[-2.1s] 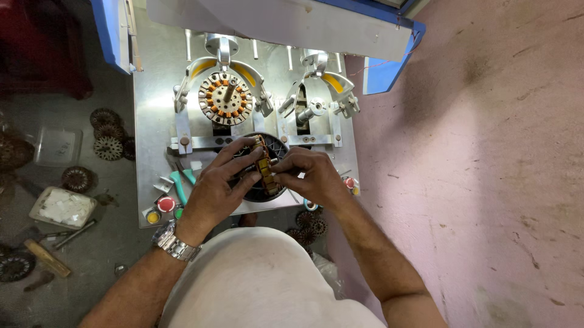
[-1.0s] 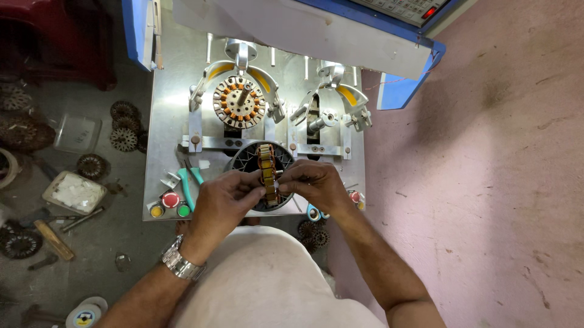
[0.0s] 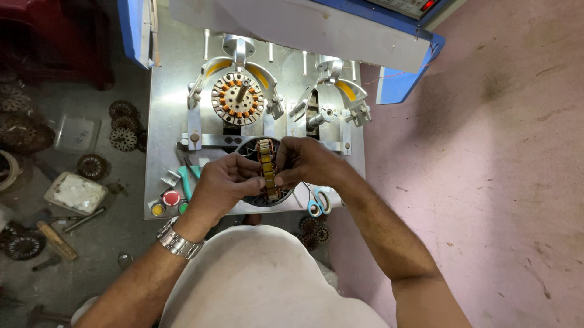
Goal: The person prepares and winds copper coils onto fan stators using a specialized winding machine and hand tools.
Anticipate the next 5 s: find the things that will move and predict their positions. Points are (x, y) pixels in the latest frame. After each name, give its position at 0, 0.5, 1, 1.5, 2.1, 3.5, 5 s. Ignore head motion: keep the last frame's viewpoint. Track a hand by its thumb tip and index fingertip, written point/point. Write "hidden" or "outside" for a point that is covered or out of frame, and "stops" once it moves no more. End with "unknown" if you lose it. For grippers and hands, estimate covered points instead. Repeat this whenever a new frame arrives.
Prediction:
copper-wound stator with yellow insulation and shaft: (267, 169) (272, 170) (272, 171) (275, 172) stops
green-handled screwdriver: hidden hidden (298, 193) (337, 187) (332, 194) (318, 171) (320, 182)
left hand: (263, 181)/(260, 170) (247, 174)/(254, 156) (280, 207)/(274, 133) (286, 207)/(276, 141) (277, 188)/(277, 145) (276, 186)/(282, 150) (276, 187)/(275, 144)
right hand: (278, 179)/(284, 166) (311, 185)/(313, 182) (300, 198)/(301, 190) (325, 187)/(330, 180) (308, 192)/(323, 182) (297, 178)/(315, 168) (297, 181)/(306, 174)

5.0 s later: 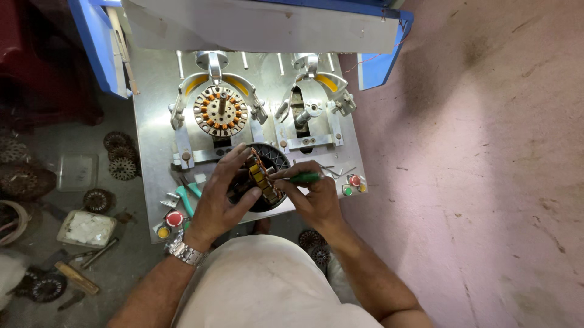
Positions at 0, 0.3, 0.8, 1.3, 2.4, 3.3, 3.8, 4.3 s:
copper-wound stator with yellow insulation and shaft: (260, 178) (256, 173) (256, 174) (256, 174) (253, 174) (258, 165) stops
green-handled screwdriver: (301, 178) (297, 167) (278, 166) (285, 159) (293, 154) hidden hidden hidden
left hand: (259, 192)/(248, 150) (268, 201)/(246, 173) (266, 205)/(247, 177) (264, 204)/(246, 177) (264, 203)/(244, 175) (210, 196)/(197, 178) (224, 215)/(210, 193) (232, 229)/(230, 232)
right hand: (279, 181)/(286, 173) (277, 171)/(280, 160) (265, 175)/(272, 158) (271, 170)/(279, 153) (278, 164)/(286, 148) (292, 193)/(294, 179) (297, 191)/(299, 182) (284, 208)/(291, 194)

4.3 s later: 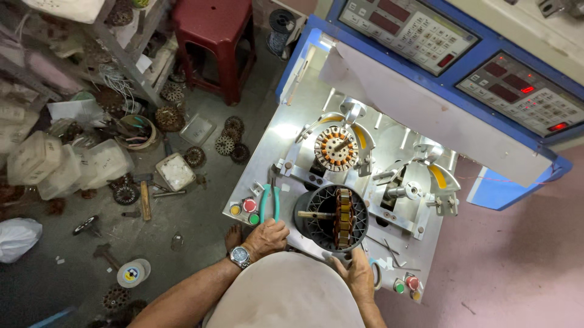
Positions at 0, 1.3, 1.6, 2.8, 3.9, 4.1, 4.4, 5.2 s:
green-handled screwdriver: hidden hidden hidden hidden outside outside outside (266, 105)
small white insulation paper piece: hidden (133, 178) (127, 144) hidden hidden hidden hidden (227, 107)
left hand: (280, 242)/(277, 243) (136, 181)/(139, 174) (124, 144)/(131, 140) unknown
right hand: (331, 258)/(345, 251) (323, 220)/(332, 221) (314, 129)/(330, 124) outside outside outside outside (260, 135)/(265, 129)

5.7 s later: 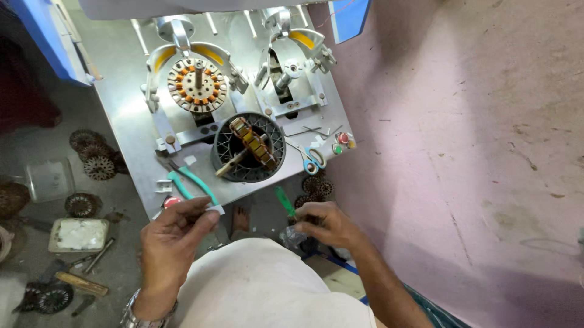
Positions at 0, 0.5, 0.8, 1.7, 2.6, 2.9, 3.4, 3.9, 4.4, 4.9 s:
green-handled screwdriver: (288, 206) (306, 166) (307, 164) (311, 157) hidden hidden hidden hidden hidden hidden
blue-handled scissors: (307, 157) (307, 157) (302, 160) (318, 158) (237, 222) (233, 227) (263, 197) (315, 174) (307, 175) (309, 178)
small white insulation paper piece: (216, 210) (266, 184) (270, 176) (266, 157) (164, 232) (159, 237) (160, 235) (236, 197) (272, 190) (284, 197)
left hand: (210, 216)/(207, 202) (263, 190)/(260, 178) (266, 180)/(264, 168) (269, 164)/(258, 154) (173, 238)/(161, 227) (168, 244)/(155, 233) (167, 241)/(154, 227) (236, 205)/(229, 195) (269, 195)/(264, 186) (279, 200)/(277, 192)
right hand: (294, 227)/(295, 220) (302, 178)/(305, 172) (305, 165)/(308, 161) (338, 168)/(327, 151) (266, 264)/(228, 227) (262, 272)/(221, 232) (285, 235)/(255, 194) (318, 191)/(307, 162) (302, 169)/(296, 158) (288, 194)/(284, 187)

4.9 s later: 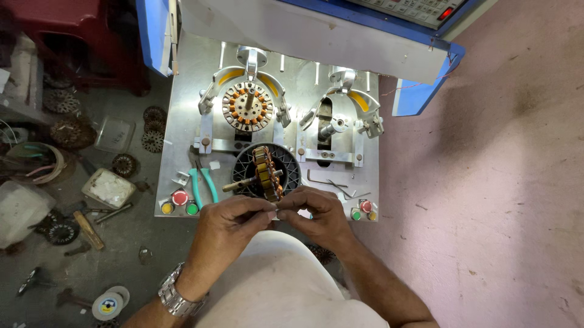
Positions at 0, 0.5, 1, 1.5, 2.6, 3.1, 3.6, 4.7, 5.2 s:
small white insulation paper piece: (276, 214) (269, 208) (270, 215) (275, 216) (278, 206) (274, 180) (274, 179) hidden hidden
left hand: (270, 215)/(271, 206) (261, 213)/(263, 207) (265, 217)/(266, 210) (268, 221)/(271, 213) (266, 217)/(270, 206) (255, 186)/(255, 167) stops
right hand: (282, 214)/(280, 205) (278, 215)/(275, 203) (277, 217)/(275, 206) (280, 220)/(279, 208) (283, 213)/(279, 199) (281, 187)/(279, 179) (277, 186)/(279, 177) (275, 185)/(273, 177) (272, 184)/(272, 177)

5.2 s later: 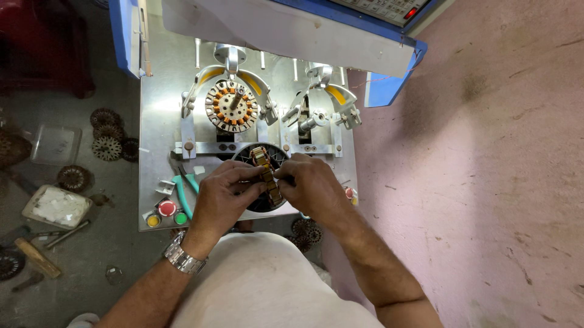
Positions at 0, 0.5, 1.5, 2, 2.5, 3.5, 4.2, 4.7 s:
copper-wound stator with yellow insulation and shaft: (267, 175) (266, 174) (265, 173) (264, 172) (259, 176) (261, 179) (268, 188) (273, 187)
left hand: (261, 185)/(262, 169) (263, 186)/(263, 169) (263, 185)/(262, 168) (260, 183)/(258, 167) (255, 188)/(251, 175) (255, 190)/(253, 177) (257, 198)/(249, 156) (281, 222)/(272, 155)
right hand: (280, 182)/(279, 175) (281, 184)/(280, 178) (281, 183)/(280, 176) (279, 181)/(276, 172) (274, 181)/(272, 173) (271, 183)/(274, 172) (292, 181)/(292, 172) (295, 197)/(298, 188)

